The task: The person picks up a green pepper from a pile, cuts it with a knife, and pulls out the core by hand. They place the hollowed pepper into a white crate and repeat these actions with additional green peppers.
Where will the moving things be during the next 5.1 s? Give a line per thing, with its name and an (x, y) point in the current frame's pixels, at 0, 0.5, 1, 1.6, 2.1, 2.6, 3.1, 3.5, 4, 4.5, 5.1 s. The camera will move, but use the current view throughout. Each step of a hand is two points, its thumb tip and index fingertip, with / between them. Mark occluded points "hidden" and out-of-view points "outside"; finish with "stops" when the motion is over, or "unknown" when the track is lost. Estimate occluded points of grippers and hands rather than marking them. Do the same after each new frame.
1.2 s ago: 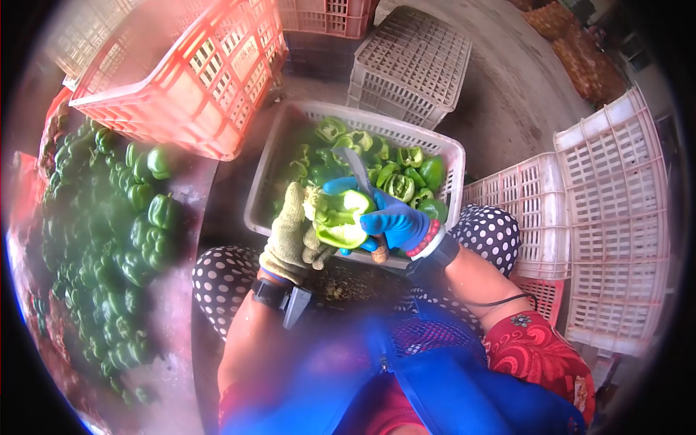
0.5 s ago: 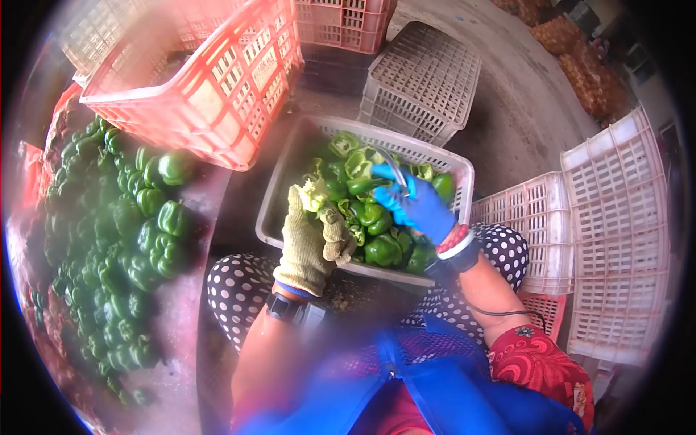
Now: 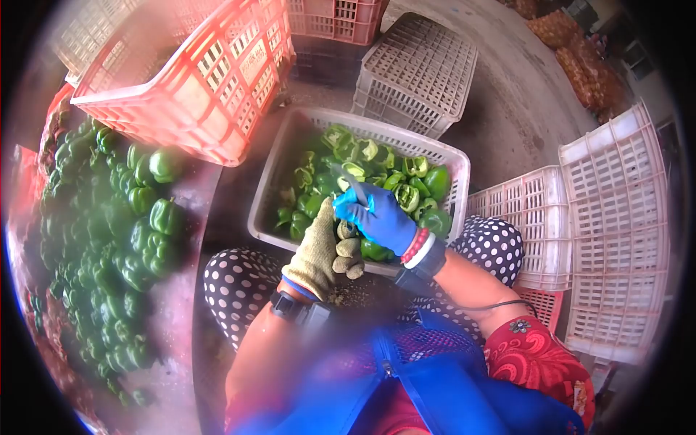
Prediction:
small curved knife with wooden handle: (361, 195) (369, 185) (373, 205) (390, 197) (361, 201) (373, 209) (379, 206) (389, 187) (392, 206) (403, 185) (386, 183)
pale seedy pepper core: (320, 194) (336, 196) (352, 199) hidden hidden hidden hidden hidden hidden hidden hidden
whole green bell pepper: (160, 252) (160, 252) (160, 252) (159, 254) (179, 241) (319, 192) (344, 195) (340, 189) (349, 205) (280, 226) (316, 185)
left hand: (327, 197)/(344, 228) (344, 181)/(335, 193) (332, 179)/(355, 189) (152, 256)/(160, 260) (179, 242)/(180, 235) (348, 220)/(290, 173) (363, 224)/(315, 172) (356, 220)/(325, 181) (369, 238)/(332, 177) (335, 229)/(324, 221) (332, 208)/(325, 174)
right hand: (337, 210)/(338, 202) (353, 192)/(353, 187) (366, 173)/(360, 184) (389, 174)/(371, 174) (344, 216)/(341, 217) (358, 227)/(367, 168) (378, 208)/(371, 159) (367, 203)/(361, 157) (370, 221)/(367, 165) (397, 168)/(379, 178) (370, 201)/(374, 192)

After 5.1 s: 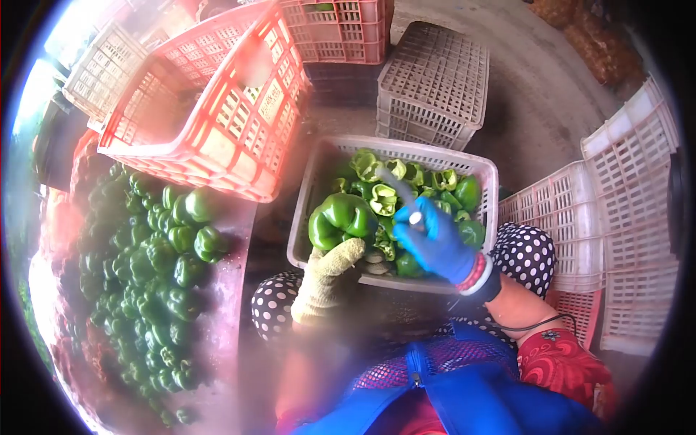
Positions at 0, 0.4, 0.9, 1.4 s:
small curved knife with wooden handle: (411, 209) (388, 238) stops
whole green bell pepper: (343, 223) (362, 222) (367, 224) (369, 220)
left hand: (359, 243)/(352, 209) (384, 242)/(359, 212) (392, 240)/(355, 217) (393, 240)/(363, 210)
right hand: (397, 228)/(401, 218) (395, 251)/(402, 232) (391, 254)/(399, 231) (390, 249)/(388, 224)

